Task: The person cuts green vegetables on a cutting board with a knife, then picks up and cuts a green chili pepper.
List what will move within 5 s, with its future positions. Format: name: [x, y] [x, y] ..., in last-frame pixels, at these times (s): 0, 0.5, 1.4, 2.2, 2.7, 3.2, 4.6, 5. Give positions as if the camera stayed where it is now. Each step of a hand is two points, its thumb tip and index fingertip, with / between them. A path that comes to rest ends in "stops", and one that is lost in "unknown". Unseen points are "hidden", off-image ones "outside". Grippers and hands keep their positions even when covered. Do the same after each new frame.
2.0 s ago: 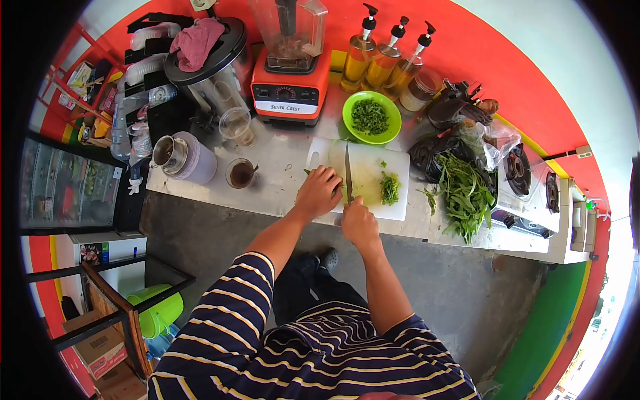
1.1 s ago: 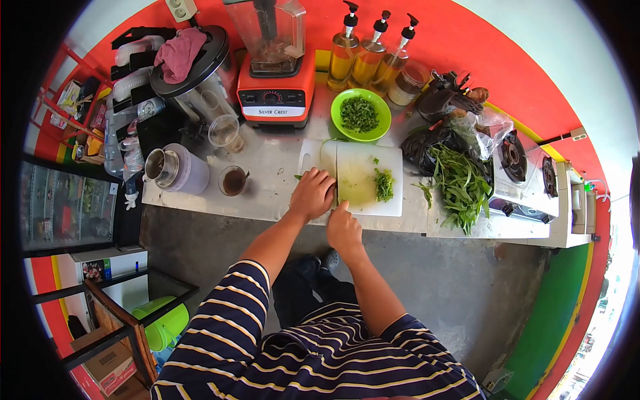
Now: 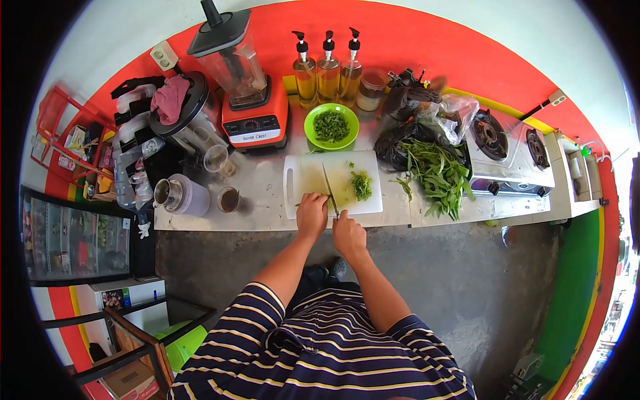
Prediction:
kitchen knife: [331, 194] [330, 194] [327, 196] [325, 197] [322, 192] [321, 189] [315, 193] [314, 192]
left hand: [326, 199]/[327, 196] [323, 197]/[325, 195] [320, 199]/[324, 194] [319, 199]/[321, 196] [315, 199]/[320, 196] [316, 203]/[320, 201] [313, 203]/[316, 200] [313, 204]/[315, 201]
right hand: [336, 218]/[345, 217] [338, 218]/[344, 214] [336, 223]/[343, 217] [333, 233]/[340, 218] [327, 223]/[334, 208] [333, 221]/[337, 208] [329, 221]/[333, 210] [328, 220]/[332, 210]

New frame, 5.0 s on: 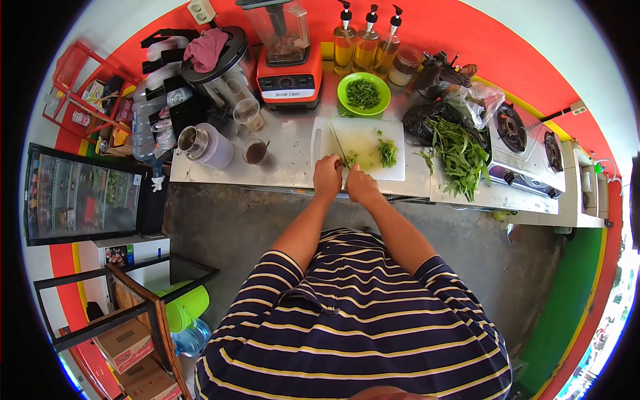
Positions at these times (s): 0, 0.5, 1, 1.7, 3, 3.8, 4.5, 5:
kitchen knife: [342, 153] [342, 156] [365, 159] [362, 155] [358, 161] stops
green vegetable stalk: [341, 163] [340, 166] [337, 172] [359, 160] [357, 164] [352, 167] [349, 171] [353, 173]
left hand: [339, 164]/[341, 162] [340, 168]/[341, 165] [339, 172]/[339, 168] [355, 160]/[357, 158] [355, 163]/[356, 163] [352, 169]/[351, 166] [349, 170]/[349, 168] [343, 180]/[353, 172]
right hand: [353, 182]/[357, 172] [351, 187]/[356, 178] [366, 180]/[375, 177] [368, 173]/[375, 173] [364, 185]/[370, 179] [364, 192]/[370, 183] stops

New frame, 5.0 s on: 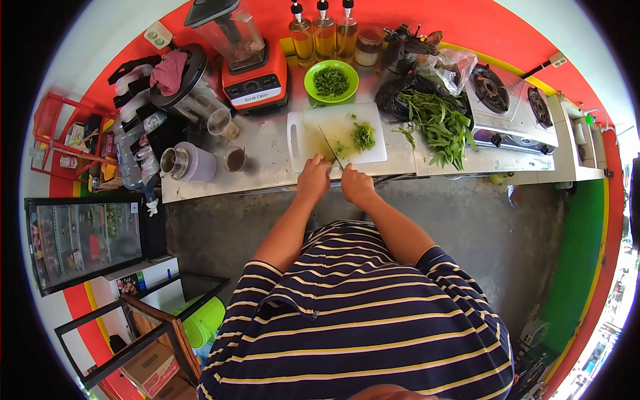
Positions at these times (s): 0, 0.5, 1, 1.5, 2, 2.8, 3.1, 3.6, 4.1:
kitchen knife: [333, 152] [328, 149] [349, 140] [356, 135] [348, 141] [340, 144] [339, 149] stops
green vegetable stalk: [332, 162] [331, 162] [326, 162] [326, 166] [337, 153] stops
left hand: [324, 171]/[332, 161] [323, 183]/[331, 161] [324, 174]/[327, 159] [326, 166]/[326, 165] [338, 152]/[337, 150] [333, 153]/[334, 148] [331, 158]/[334, 153] [327, 165]/[330, 161] [320, 174]/[333, 151]
right hand: [348, 180]/[352, 173] [346, 176]/[349, 167] [361, 163]/[366, 156] [374, 159]/[377, 153] [365, 163]/[370, 158] [356, 162]/[364, 160] [355, 167]/[362, 166] stops

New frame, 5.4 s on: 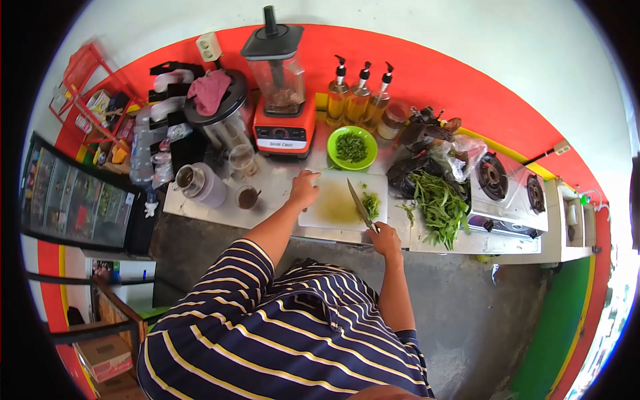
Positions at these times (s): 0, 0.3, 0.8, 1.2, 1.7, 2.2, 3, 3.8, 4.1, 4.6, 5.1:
kitchen knife: [361, 208] [385, 199] [359, 200] [341, 204] [356, 212] [344, 209] [343, 207] [345, 213] [344, 211] [341, 207] [341, 204]
green chili pepper: hidden [325, 171] [335, 195] [334, 202] [337, 204] [342, 215] [337, 215] stops
left hand: [314, 185]/[319, 172] [323, 185]/[327, 172] [316, 203]/[324, 197] [319, 216]/[326, 210] [334, 204]/[334, 200] [333, 215]/[339, 207] stops
right hand: [368, 228]/[375, 224] [386, 224]/[393, 222] [365, 223]/[370, 222] [347, 224]/[355, 221] [364, 237]/[371, 234] [352, 232]/[357, 230] [357, 233]/[360, 229] [355, 238]/[359, 229] [352, 242]/[358, 232] [349, 235]/[356, 225] [348, 232]/[354, 224]

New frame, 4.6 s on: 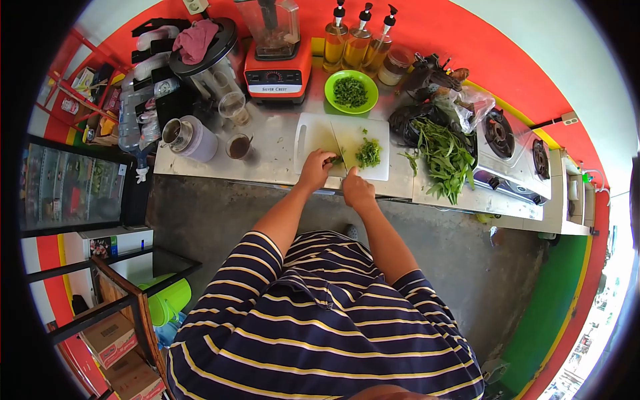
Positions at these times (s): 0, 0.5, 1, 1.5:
right hand: [349, 184]/[356, 173] [348, 180]/[354, 171] [339, 173]/[350, 169] [339, 173]/[349, 169]

